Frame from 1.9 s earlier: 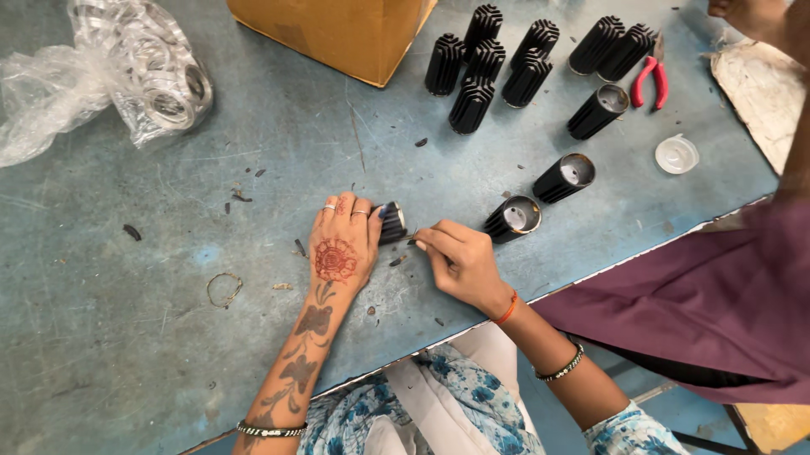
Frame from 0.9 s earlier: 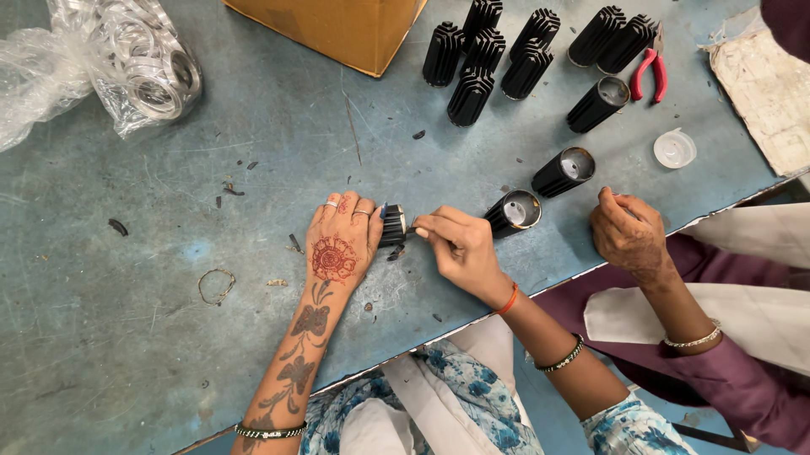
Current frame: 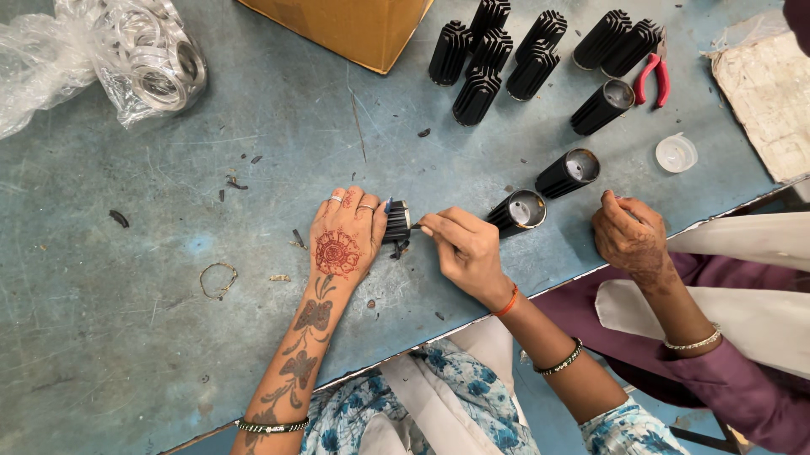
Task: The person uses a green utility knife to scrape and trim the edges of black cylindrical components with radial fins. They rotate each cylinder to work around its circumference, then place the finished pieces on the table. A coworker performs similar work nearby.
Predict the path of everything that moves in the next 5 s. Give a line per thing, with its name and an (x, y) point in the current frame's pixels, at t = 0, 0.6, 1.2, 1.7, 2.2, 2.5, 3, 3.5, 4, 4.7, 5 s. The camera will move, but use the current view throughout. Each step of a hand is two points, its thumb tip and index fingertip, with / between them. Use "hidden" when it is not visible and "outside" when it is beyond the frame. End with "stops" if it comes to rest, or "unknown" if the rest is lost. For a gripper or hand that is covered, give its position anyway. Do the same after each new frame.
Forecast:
black finned cylinder: (392, 222) (391, 221) (388, 215) (386, 224) (386, 224) (387, 225) (387, 224) (383, 249) (316, 214) (332, 246) (349, 257)
green utility knife: (416, 226) (413, 232) (410, 231) (416, 226) (414, 226) (410, 234) (413, 227) (422, 221) (421, 210) (408, 206) (443, 242)
left hand: (384, 207)/(374, 207) (383, 206)/(373, 206) (385, 189)/(366, 188) (388, 193)/(369, 197) (386, 192)/(368, 198) (385, 189)/(367, 198) (387, 191)/(368, 201) (391, 252)/(376, 215) (335, 235)/(313, 190) (340, 266)/(333, 225) (357, 278)/(348, 232)
right hand: (437, 230)/(424, 219) (437, 233)/(421, 222) (423, 236)/(412, 229) (431, 226)/(425, 220) (431, 228)/(422, 220) (426, 237)/(412, 231) (426, 230)/(419, 223) (433, 220)/(428, 215) (434, 214)/(430, 204) (420, 229)/(409, 201) (421, 229)/(425, 189)

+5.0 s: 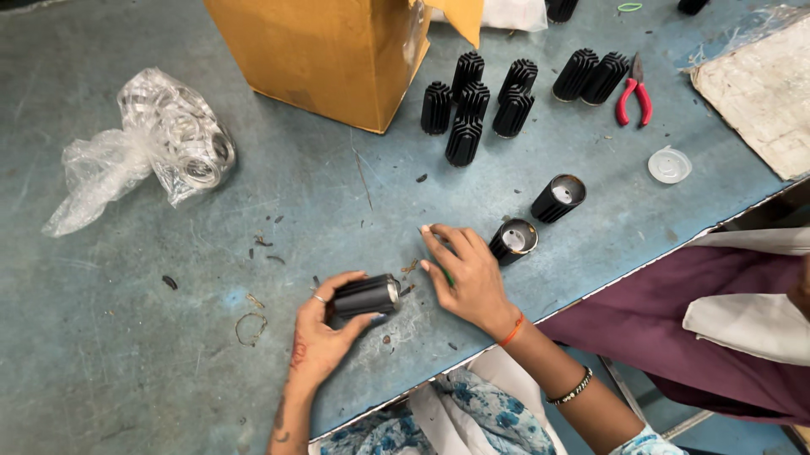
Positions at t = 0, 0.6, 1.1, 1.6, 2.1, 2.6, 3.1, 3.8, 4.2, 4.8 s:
black finned cylinder: (364, 297) (364, 298) (370, 302) (372, 303) (364, 273) (344, 273) (330, 291) (343, 304) (350, 310) (340, 294)
green utility knife: (448, 274) (435, 227) stops
left hand: (374, 316)/(362, 274) (374, 317)/(357, 279) (382, 320)/(362, 280) (385, 321)/(365, 287) (367, 284)/(351, 259) (302, 273)/(333, 260) (287, 288)/(325, 273) (302, 288)/(340, 280) (317, 287)/(347, 282) (331, 290)/(334, 274)
right hand: (427, 265)/(425, 228) (424, 281)/(448, 223) (418, 295)/(408, 266) (404, 296)/(398, 283) (423, 219)/(421, 208) (410, 283)/(407, 268) (343, 321)/(340, 290) (373, 314)/(358, 298) (385, 328)/(374, 322) (397, 329)/(393, 323)

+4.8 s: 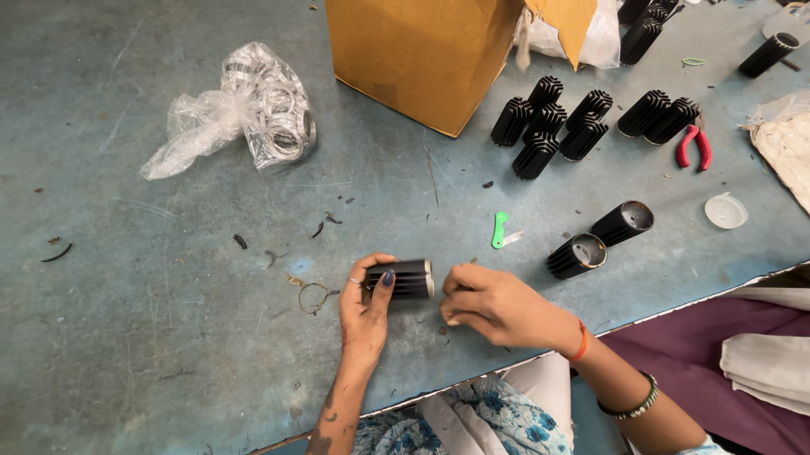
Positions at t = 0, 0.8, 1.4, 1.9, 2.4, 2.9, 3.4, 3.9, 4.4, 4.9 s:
black finned cylinder: (399, 281) (384, 280) (379, 280) (377, 286) (388, 286) (386, 284) (404, 321) (392, 315) (389, 308) (385, 301)
green utility knife: (500, 230) (500, 230) (500, 230) (500, 230) (500, 230) (493, 231) (446, 253) (458, 285) (460, 324) (459, 306)
left hand: (392, 275)/(393, 261) (380, 297)/(363, 264) (358, 280)/(365, 264) (342, 268)/(370, 261) (352, 267)/(384, 261) (354, 265)/(381, 261) (403, 280)/(418, 269) (397, 281)/(400, 279) (402, 256)/(406, 259) (352, 270)/(374, 281)
right hand: (455, 322)/(453, 315) (481, 292)/(500, 287) (498, 280)/(501, 268) (510, 248)/(485, 223) (503, 225)/(472, 210) (519, 224)/(483, 214) (458, 274)/(442, 242) (464, 307)/(430, 277) (437, 308)/(420, 294) (441, 307)/(432, 296)

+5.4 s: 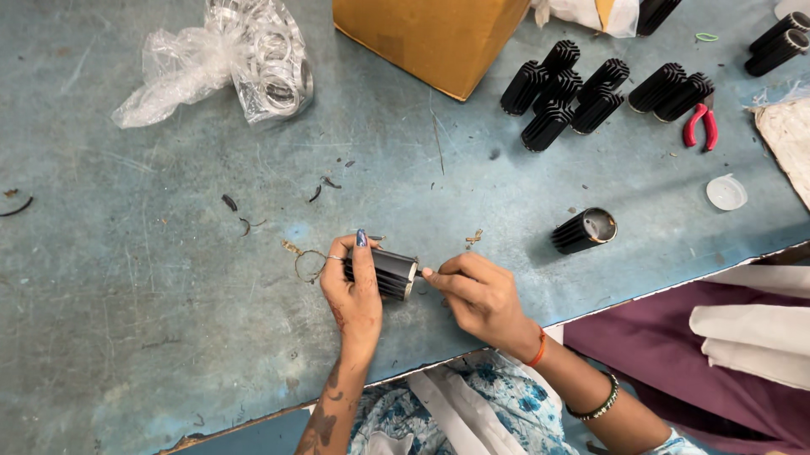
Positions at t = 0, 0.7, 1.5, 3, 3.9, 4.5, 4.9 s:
black finned cylinder: (383, 273) (383, 271) (390, 272) (391, 216) (524, 137) stops
black finned cylinder: (583, 231) (583, 231) (583, 231) (583, 231) (583, 231) (470, 240) (416, 249)
green utility knife: (421, 273) (463, 270) (423, 262) (515, 289) (566, 305) (579, 274) (531, 261)
left hand: (360, 240)/(372, 249) (345, 237)/(375, 250) (356, 236)/(380, 250) (396, 216)/(389, 194) (522, 216)/(543, 183) (455, 271)/(478, 222) (414, 268)/(425, 221)
right hand: (446, 287)/(427, 273) (458, 277)/(431, 266) (449, 264)/(429, 261) (488, 277)/(485, 266) (536, 293)/(549, 283) (550, 263)/(554, 251) (505, 255)/(503, 246)

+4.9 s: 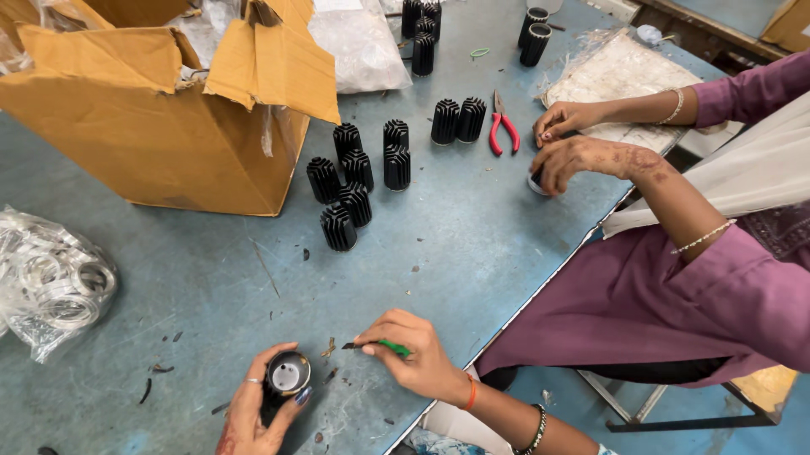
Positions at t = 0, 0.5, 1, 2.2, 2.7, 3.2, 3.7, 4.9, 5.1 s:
black finned cylinder: (283, 385) (294, 366) (310, 387) (309, 353) (309, 349) (309, 350) (308, 345) (306, 353) (306, 352)
green utility knife: (390, 346) (398, 337) (338, 372) (332, 344) (330, 340) (329, 336) (327, 333) (362, 334) (360, 337)
left hand: (301, 395)/(294, 343) (278, 340)/(302, 343) (310, 359)/(317, 363) (302, 317)/(303, 326) (298, 309)/(302, 329) (296, 308)/(304, 331) (291, 302)/(300, 326) (289, 321)/(301, 335) (288, 321)/(300, 337)
right hand: (367, 349)/(359, 343) (379, 336)/(370, 326) (354, 369)/(329, 368) (351, 339)/(332, 339) (352, 331)/(333, 334) stops

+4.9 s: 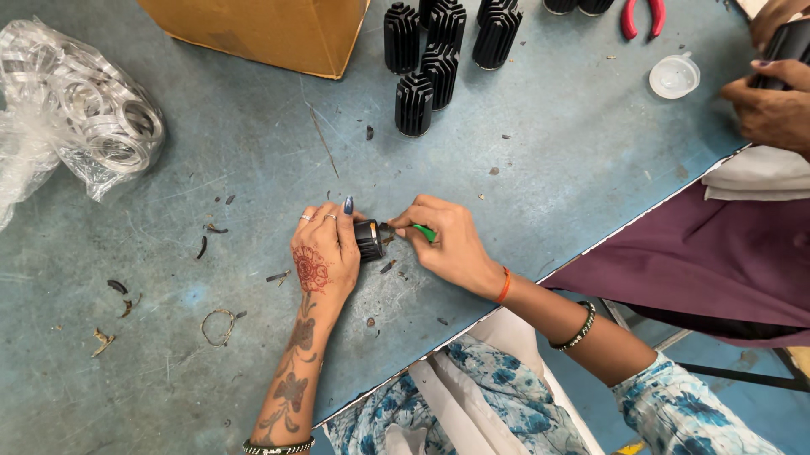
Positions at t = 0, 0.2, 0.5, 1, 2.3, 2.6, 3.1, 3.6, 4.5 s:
green utility knife: (421, 231) (418, 233) (388, 230) (383, 223) (384, 223) (385, 227) (386, 235) (407, 236) (384, 239)
left hand: (347, 204)/(355, 221) (345, 203)/(354, 222) (344, 201)/(353, 221) (342, 200)/(352, 220) (344, 192)/(352, 218) (343, 194)/(357, 219) (338, 198)/(357, 219) (339, 215)/(353, 226) (343, 227)/(342, 227)
right hand: (405, 231)/(394, 225) (406, 229)/(394, 226) (406, 229)/(390, 227) (407, 224)/(392, 223) (409, 224)/(390, 223) (407, 226)/(391, 227) (411, 231)/(391, 234) (410, 243)/(390, 243) (411, 239)/(394, 241)

